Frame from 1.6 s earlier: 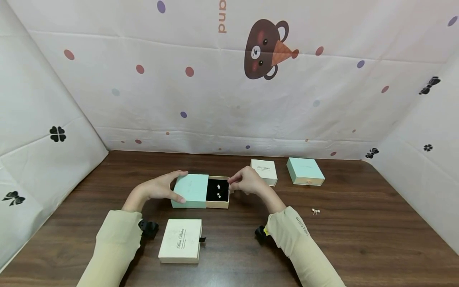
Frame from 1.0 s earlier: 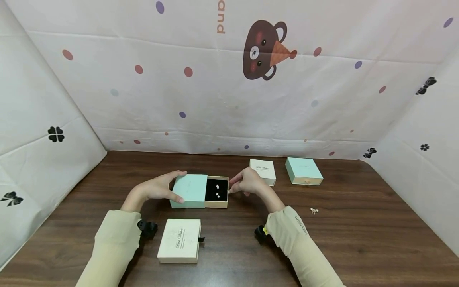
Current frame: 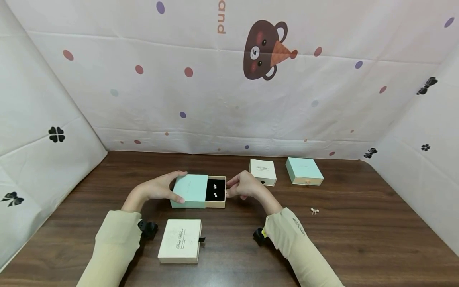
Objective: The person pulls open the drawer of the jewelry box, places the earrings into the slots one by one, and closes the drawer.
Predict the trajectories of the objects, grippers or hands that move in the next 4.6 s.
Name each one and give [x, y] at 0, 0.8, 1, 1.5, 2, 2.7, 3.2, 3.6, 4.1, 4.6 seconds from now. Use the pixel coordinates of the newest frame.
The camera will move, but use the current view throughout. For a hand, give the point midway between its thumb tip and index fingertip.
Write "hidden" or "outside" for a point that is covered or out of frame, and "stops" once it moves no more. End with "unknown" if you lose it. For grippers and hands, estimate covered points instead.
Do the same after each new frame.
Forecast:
right hand: [226, 192] [223, 193] [222, 192] [220, 192] [218, 192] [215, 192] [213, 192] [211, 192] stops

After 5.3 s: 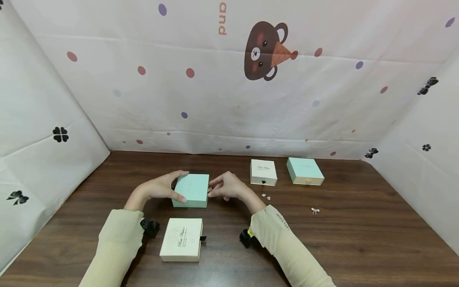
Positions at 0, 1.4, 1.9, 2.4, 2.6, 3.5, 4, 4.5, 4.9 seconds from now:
mint green drawer jewelry box: [191, 191] [202, 195] stops
left hand: [187, 186] [216, 161] [237, 158] [254, 159] [259, 161] [262, 164] [261, 168] stops
right hand: [208, 192] [262, 172] [273, 171] [276, 176] [277, 178] [270, 185] [266, 185] stops

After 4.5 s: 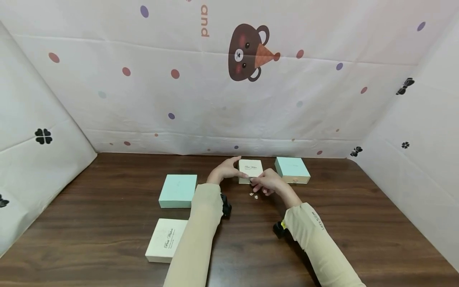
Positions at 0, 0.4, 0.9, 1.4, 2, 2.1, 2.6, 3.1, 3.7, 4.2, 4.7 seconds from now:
right hand: [253, 185] [254, 187] [254, 188] [255, 190] [256, 192] [256, 192] [256, 194] [256, 195] [257, 197] stops

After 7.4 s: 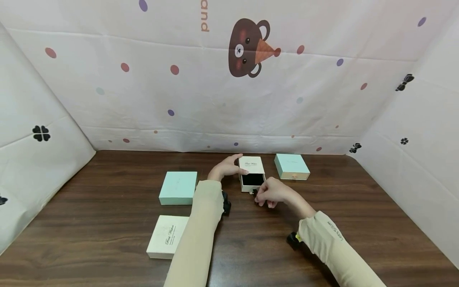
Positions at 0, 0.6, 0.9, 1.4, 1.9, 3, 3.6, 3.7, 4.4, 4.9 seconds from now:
small flower stud earring: [256, 201] [256, 199] [257, 195] [257, 187] [257, 180] [258, 177] [257, 179] stops
right hand: [259, 202] [258, 201] [259, 197] [259, 189] [258, 181] [259, 178] [258, 181] stops

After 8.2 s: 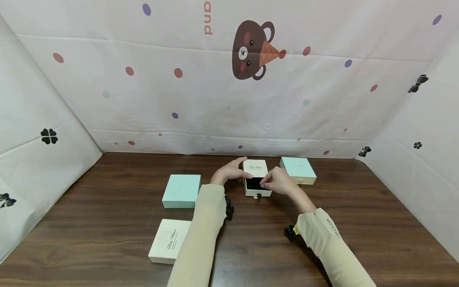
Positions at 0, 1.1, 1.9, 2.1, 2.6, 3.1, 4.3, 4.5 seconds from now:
small flower stud earring: [255, 197] [255, 197] [255, 197] [254, 199] [254, 201] [254, 203] [261, 189] [261, 186]
right hand: [263, 187] [265, 199] [259, 199] [258, 201] [255, 202] [256, 204] [264, 191] [265, 189]

